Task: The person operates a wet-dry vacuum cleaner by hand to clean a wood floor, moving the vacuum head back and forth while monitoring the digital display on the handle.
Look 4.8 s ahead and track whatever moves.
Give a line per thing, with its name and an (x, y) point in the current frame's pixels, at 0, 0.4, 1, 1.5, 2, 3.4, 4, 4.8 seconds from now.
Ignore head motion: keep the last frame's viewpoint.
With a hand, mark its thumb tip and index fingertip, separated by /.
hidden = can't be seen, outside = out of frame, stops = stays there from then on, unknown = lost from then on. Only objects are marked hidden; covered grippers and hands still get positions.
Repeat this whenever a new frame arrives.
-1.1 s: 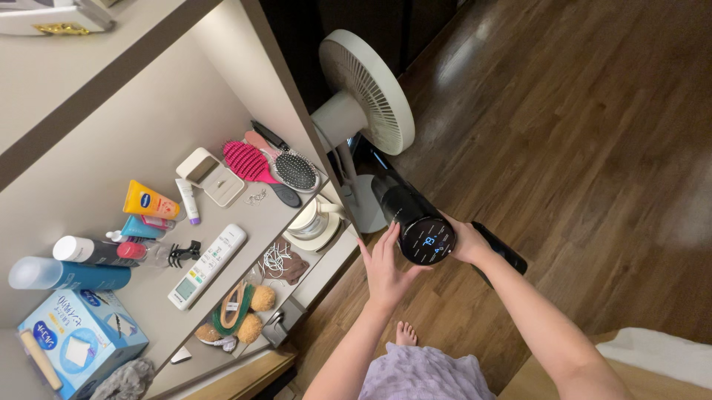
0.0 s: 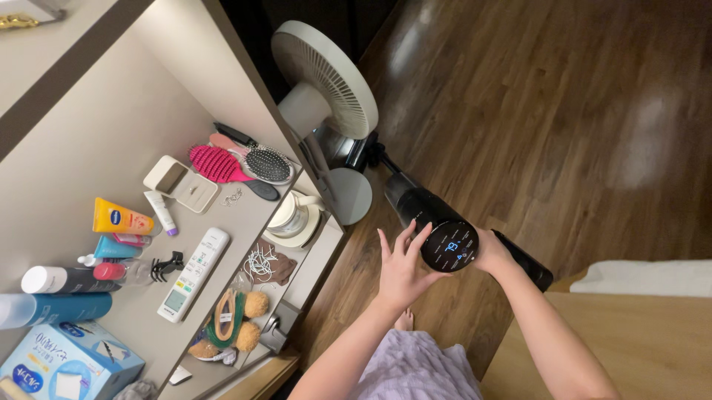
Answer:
black cordless stick vacuum cleaner: (428, 219) (458, 257) (460, 330) outside outside outside outside outside
left hand: (449, 276)/(427, 224) (467, 331)/(470, 267) outside/(460, 351) outside outside outside outside outside
right hand: (461, 247)/(459, 227) (480, 300)/(488, 280) (441, 369)/(445, 376) outside outside outside outside outside

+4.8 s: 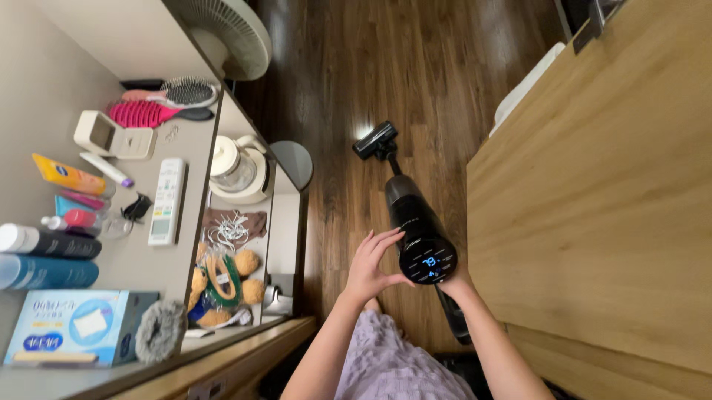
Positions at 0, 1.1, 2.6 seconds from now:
black cordless stick vacuum cleaner: (415, 226) (377, 134) (358, 77)
left hand: (413, 284)/(400, 232) (376, 168)/(357, 126) (380, 100)/(351, 76)
right hand: (428, 264)/(432, 250) (399, 178)/(403, 169) (386, 107)/(374, 82)

